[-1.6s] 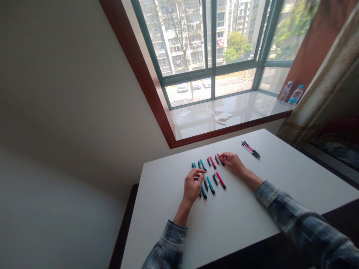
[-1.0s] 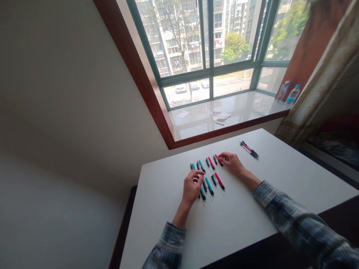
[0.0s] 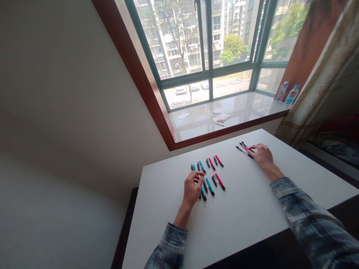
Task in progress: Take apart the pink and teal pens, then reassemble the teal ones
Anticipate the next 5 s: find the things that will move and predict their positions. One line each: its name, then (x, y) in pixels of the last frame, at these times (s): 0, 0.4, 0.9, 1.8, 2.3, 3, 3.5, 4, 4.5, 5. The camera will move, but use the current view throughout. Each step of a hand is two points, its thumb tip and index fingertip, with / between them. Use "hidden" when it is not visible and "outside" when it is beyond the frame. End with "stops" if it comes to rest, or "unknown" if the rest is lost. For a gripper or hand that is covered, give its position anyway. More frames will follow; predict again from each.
pink pen barrel: (248, 149) (245, 145) (230, 166) (222, 174) (222, 175) (220, 176) (223, 181) (222, 184) (225, 183) (230, 183)
black pen grip section: hidden hidden (220, 174) (214, 177) (212, 178) (210, 178) (214, 177) (214, 182) (217, 178) (225, 177)
small clear pen tip cone: hidden hidden hidden hidden hidden hidden (209, 175) (207, 176) (205, 176) (217, 185)
left hand: (203, 176)/(206, 176) (203, 176)/(205, 176) (213, 182)/(213, 181) (212, 180)/(212, 186) (207, 177)/(203, 188) (204, 176)/(202, 188) (207, 176)/(208, 176) (208, 177)/(207, 183) (204, 175)/(204, 181) (217, 185)/(217, 185)
right hand: (247, 149)/(249, 150) (247, 147)/(248, 148) (227, 169)/(227, 167) (226, 170)/(226, 174) (224, 174)/(222, 171) (224, 177)/(222, 172) (221, 177)/(225, 186) (220, 188)/(219, 185) (222, 182)/(217, 179) (219, 186)/(219, 185)

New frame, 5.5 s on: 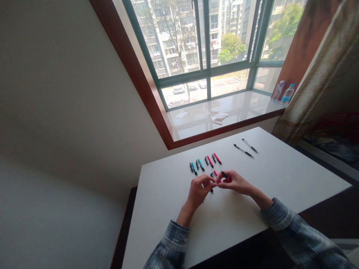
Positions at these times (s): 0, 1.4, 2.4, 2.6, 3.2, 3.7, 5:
pink pen barrel: (228, 180) (230, 165) (214, 181) (214, 181) (213, 182) (215, 178) (214, 179)
black pen grip section: (224, 175) (224, 161) (206, 175) (205, 173) (208, 177) (208, 170) (206, 174)
small clear pen tip cone: (217, 183) (221, 169) stops
left hand: (218, 183)/(216, 184) (210, 175)/(210, 173) (204, 174)/(209, 172) (203, 173)/(208, 172) (207, 174)/(204, 178) (204, 172)/(208, 166) (209, 176)/(209, 174)
right hand: (218, 185)/(217, 184) (223, 165)/(220, 163) (216, 179)/(211, 191) (215, 179)/(212, 190) (210, 185)/(210, 189) (215, 179)/(210, 186) (215, 177)/(214, 186)

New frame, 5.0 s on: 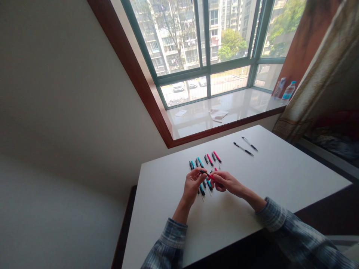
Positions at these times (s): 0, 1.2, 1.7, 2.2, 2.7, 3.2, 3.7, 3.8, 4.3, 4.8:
pink pen barrel: (213, 178) (212, 177) (213, 178) (214, 178) (214, 178) (214, 179) (216, 177) (217, 177) (219, 176) (223, 180)
black pen grip section: (205, 173) (203, 173) (202, 174) (197, 170) (192, 166) (198, 175) (190, 174) (186, 173) (192, 175) (192, 174)
left hand: (207, 174)/(207, 173) (209, 175)/(206, 175) (209, 175)/(206, 175) (199, 171)/(200, 171) (190, 167)/(192, 166) (210, 175)/(209, 171) (200, 168)/(200, 170) (194, 166)/(194, 168) (203, 169)/(202, 171) (202, 169)/(201, 171)

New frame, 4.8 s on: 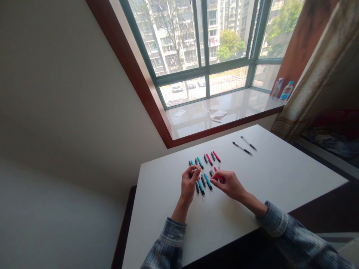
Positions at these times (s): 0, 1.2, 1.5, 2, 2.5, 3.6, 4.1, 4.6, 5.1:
pink pen barrel: (221, 179) (239, 179) (236, 177) (236, 178) (233, 174) (229, 159) (227, 162) (227, 162) (218, 173)
black pen grip section: (191, 174) (187, 173) (187, 173) (189, 174) (194, 176) (199, 174) (198, 173) (197, 171) (201, 170)
thin pen ink refill: (206, 175) (226, 173) (225, 172) (225, 173) (224, 172) (226, 177) (226, 177) (226, 177) hidden
left hand: (201, 169)/(200, 171) (196, 167)/(196, 169) (196, 167)/(196, 169) (198, 168)/(198, 170) (204, 170)/(204, 173) (203, 174)/(206, 171) (202, 173)/(205, 171) (200, 173)/(202, 170) (205, 171)/(203, 164)
right hand: (211, 180)/(213, 183) (233, 178)/(235, 182) (230, 177)/(232, 180) (230, 178)/(230, 180) (226, 176)/(226, 178) (221, 161)/(222, 163) (220, 164)/(220, 165) (220, 164)/(220, 165) (212, 176)/(212, 173)

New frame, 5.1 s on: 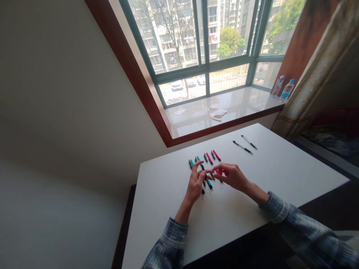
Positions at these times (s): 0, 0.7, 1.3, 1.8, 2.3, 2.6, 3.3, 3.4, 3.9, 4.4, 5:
pink pen barrel: (220, 172) (217, 178) (217, 177) (222, 174) (232, 170) (231, 169) (231, 168) (231, 165) (207, 170) (205, 169) (207, 166)
black pen grip section: (203, 169) (208, 176) (209, 176) (212, 175) (224, 173) stops
left hand: (206, 170)/(204, 162) (211, 174)/(204, 160) (212, 176)/(205, 160) (213, 176)/(206, 160) (206, 171)/(205, 160) (207, 171)/(206, 161) (207, 171)/(207, 162) (207, 171)/(206, 163) (208, 172)/(208, 169) (204, 169)/(204, 168) (207, 171)/(206, 169)
right hand: (214, 175)/(213, 172) (211, 182)/(208, 176) (211, 182)/(208, 173) (214, 181)/(212, 172) (229, 178)/(224, 171) (227, 178)/(221, 171) (226, 177)/(221, 169) (224, 172)/(222, 165) (210, 175)/(211, 180) (207, 170)/(206, 169) (211, 163)/(210, 162)

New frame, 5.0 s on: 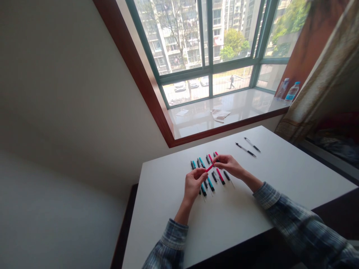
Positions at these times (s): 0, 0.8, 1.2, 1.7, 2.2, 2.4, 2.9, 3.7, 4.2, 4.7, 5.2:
pink pen barrel: (210, 168) (237, 164) (232, 170) (231, 173) (229, 174) (232, 177) stops
left hand: (209, 173)/(208, 171) (207, 171)/(207, 171) (208, 172)/(207, 171) (209, 172)/(208, 172) (211, 173)/(211, 174) (211, 174)/(212, 175) stops
right hand: (214, 165)/(213, 164) (240, 169)/(240, 169) (235, 173)/(235, 175) (233, 176)/(231, 177) (230, 173)/(230, 175) (224, 164)/(223, 165) (220, 169)/(220, 168) (218, 171)/(217, 171) (214, 173)/(213, 173) (226, 160)/(226, 162) (225, 168)/(224, 170)

